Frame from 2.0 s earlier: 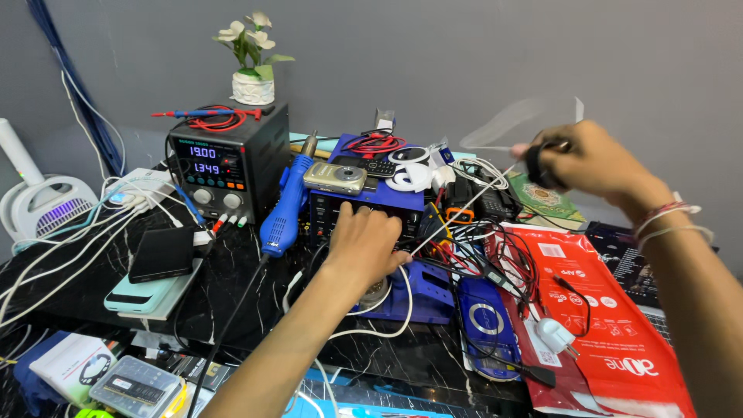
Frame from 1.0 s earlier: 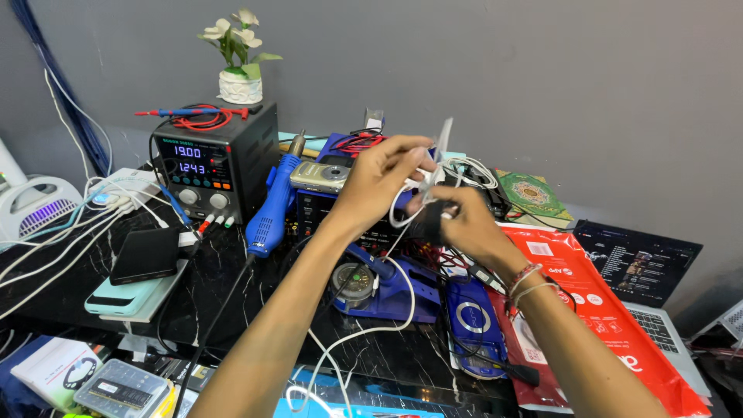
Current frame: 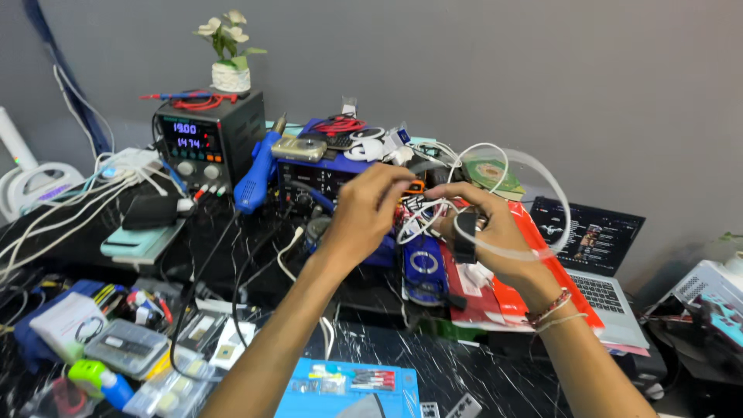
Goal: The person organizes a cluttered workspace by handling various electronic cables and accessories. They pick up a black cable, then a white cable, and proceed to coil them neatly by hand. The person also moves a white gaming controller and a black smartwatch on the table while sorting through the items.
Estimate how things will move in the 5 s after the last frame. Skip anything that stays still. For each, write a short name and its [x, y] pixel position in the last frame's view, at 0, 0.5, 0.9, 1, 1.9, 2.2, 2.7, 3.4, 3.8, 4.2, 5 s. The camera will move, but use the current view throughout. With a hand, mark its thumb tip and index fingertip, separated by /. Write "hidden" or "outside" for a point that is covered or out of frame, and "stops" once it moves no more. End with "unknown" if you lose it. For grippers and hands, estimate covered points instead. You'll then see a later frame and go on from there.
black smartwatch: [466, 235] [460, 308] outside outside outside outside outside outside outside outside outside
white watch charging cable with round puck: [511, 203] [463, 270] [380, 415] outside outside outside outside outside hidden hidden outside
left hand: [401, 182]/[414, 176] [376, 243]/[380, 237] [327, 392]/[338, 391] outside outside outside outside outside outside outside outside
right hand: [433, 226]/[428, 197] [437, 325]/[436, 306] outside outside outside outside outside outside outside outside outside

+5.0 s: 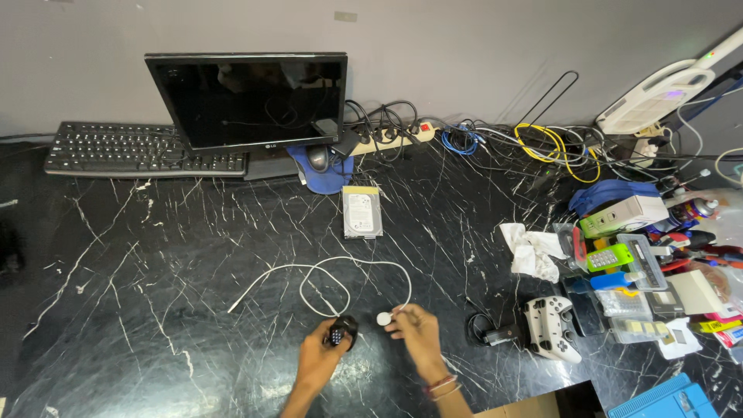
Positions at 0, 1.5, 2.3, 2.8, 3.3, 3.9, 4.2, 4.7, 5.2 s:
white watch charging cable with round puck: [331, 282] [401, 334] outside outside outside outside outside outside [718, 220]
left hand: [350, 337]/[344, 321] [374, 306]/[372, 313] outside outside outside outside outside outside outside
right hand: [395, 316]/[388, 314] [519, 396]/[511, 400] outside outside outside outside/[720, 417] outside outside outside

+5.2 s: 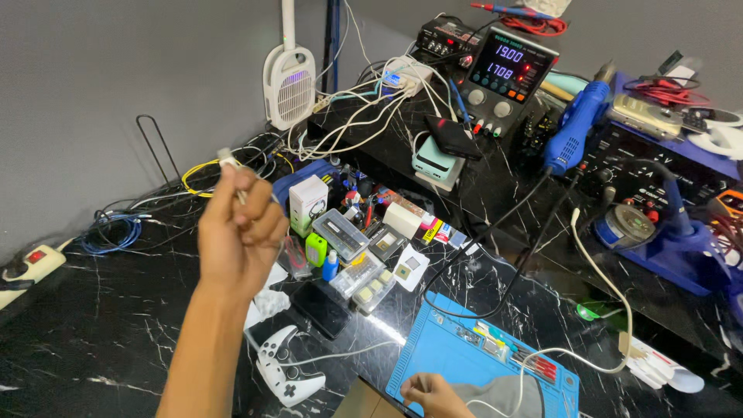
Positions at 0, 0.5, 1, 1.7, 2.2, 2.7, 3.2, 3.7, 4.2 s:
white watch charging cable with round puck: [250, 215] [426, 231] [484, 311] [414, 332] [421, 347] [418, 368] [413, 323] [407, 337] [405, 338]
left hand: [237, 168]/[248, 192] [444, 212]/[430, 251] [501, 285]/[487, 327] [414, 328]/[426, 334] [412, 331]/[421, 369] [436, 372]/outside [432, 309]/[416, 329] [396, 285]/[402, 332] [391, 287]/[377, 350]
right hand: [400, 381]/[401, 389] [403, 406]/[399, 389] outside [414, 353]/[415, 403] [437, 335]/[420, 361] [412, 362]/[416, 393] [427, 359]/[427, 393] [439, 368]/[443, 359] [429, 330]/[422, 316]

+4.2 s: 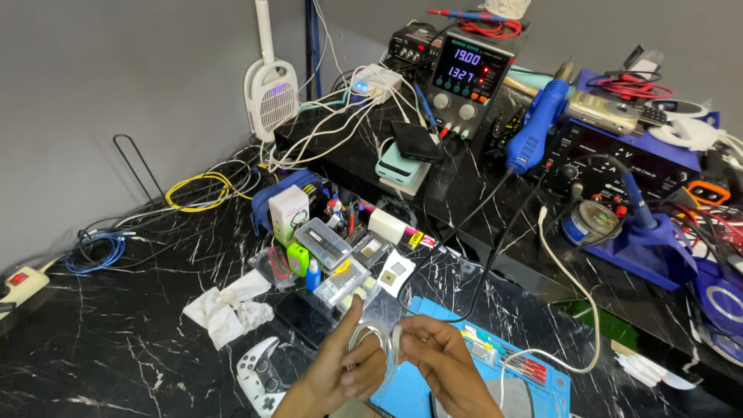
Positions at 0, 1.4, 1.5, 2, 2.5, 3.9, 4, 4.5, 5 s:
black smartwatch: hidden outside outside outside outside [370, 142] [371, 146] [364, 124] [352, 115]
white watch charging cable with round puck: [374, 348] outside outside outside outside [430, 111] [414, 99] [384, 115] [368, 115]
left hand: [358, 297]/[344, 362] outside outside outside outside [365, 160]/[370, 145] [368, 155]/[374, 142] [378, 148]/[368, 126] [374, 132]/[357, 110]
right hand: [400, 339]/[394, 325] outside outside outside outside [444, 89]/[436, 80] [425, 79]/[416, 71] [392, 97]/[379, 102] [373, 97]/[361, 98]

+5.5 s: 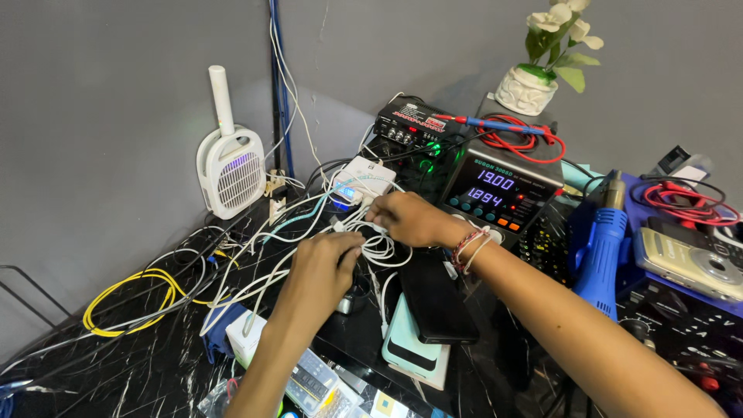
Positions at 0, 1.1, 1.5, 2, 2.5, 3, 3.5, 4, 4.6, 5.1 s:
white watch charging cable with round puck: [374, 240] [391, 232] [385, 239] [383, 213] [367, 215] [358, 207] [344, 182] [341, 173] [392, 177] [392, 162]
left hand: [356, 252]/[367, 248] [379, 249]/[373, 246] [371, 265]/[365, 255] [367, 242]/[352, 219] [350, 234]/[330, 202] [330, 167]/[311, 191] [304, 149]/[296, 182] [301, 140]/[303, 135] [357, 169]/[340, 146] [405, 210]/[372, 179]
right hand: [371, 222]/[368, 221] [379, 236]/[374, 220] [374, 243]/[376, 227] [369, 192]/[362, 191] [377, 188]/[377, 193] [381, 193]/[383, 167] [357, 244]/[357, 213] [384, 211]/[359, 200] [397, 141]/[383, 167] [394, 130]/[377, 144]

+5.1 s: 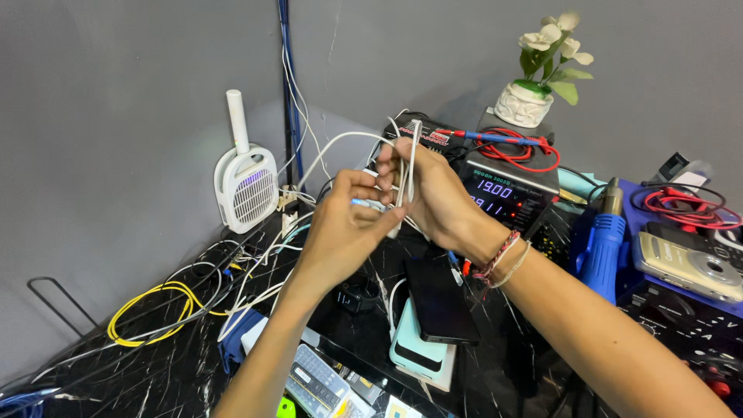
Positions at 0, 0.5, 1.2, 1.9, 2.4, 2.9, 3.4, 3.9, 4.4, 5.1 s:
white watch charging cable with round puck: [392, 172] [384, 190] [323, 155] [371, 187] [382, 187] [310, 218] [321, 207] [302, 149] [301, 166] [314, 195]
left hand: [406, 216]/[375, 189] [347, 162]/[371, 169] [231, 89]/[265, 114] [351, 143]/[341, 174] [232, 83]/[279, 107] [241, 65]/[284, 92] [322, 123]/[314, 174] [287, 123]/[273, 129] [283, 124]/[295, 137] [274, 137]/[339, 236]
right hand: [394, 143]/[378, 156] [366, 164]/[356, 174] [361, 174]/[363, 171] [348, 155]/[347, 145] [387, 138]/[370, 152] [297, 222]/[290, 211] [381, 192]/[316, 145] [309, 126]/[315, 151] [301, 159]/[297, 181] [340, 192]/[380, 197]

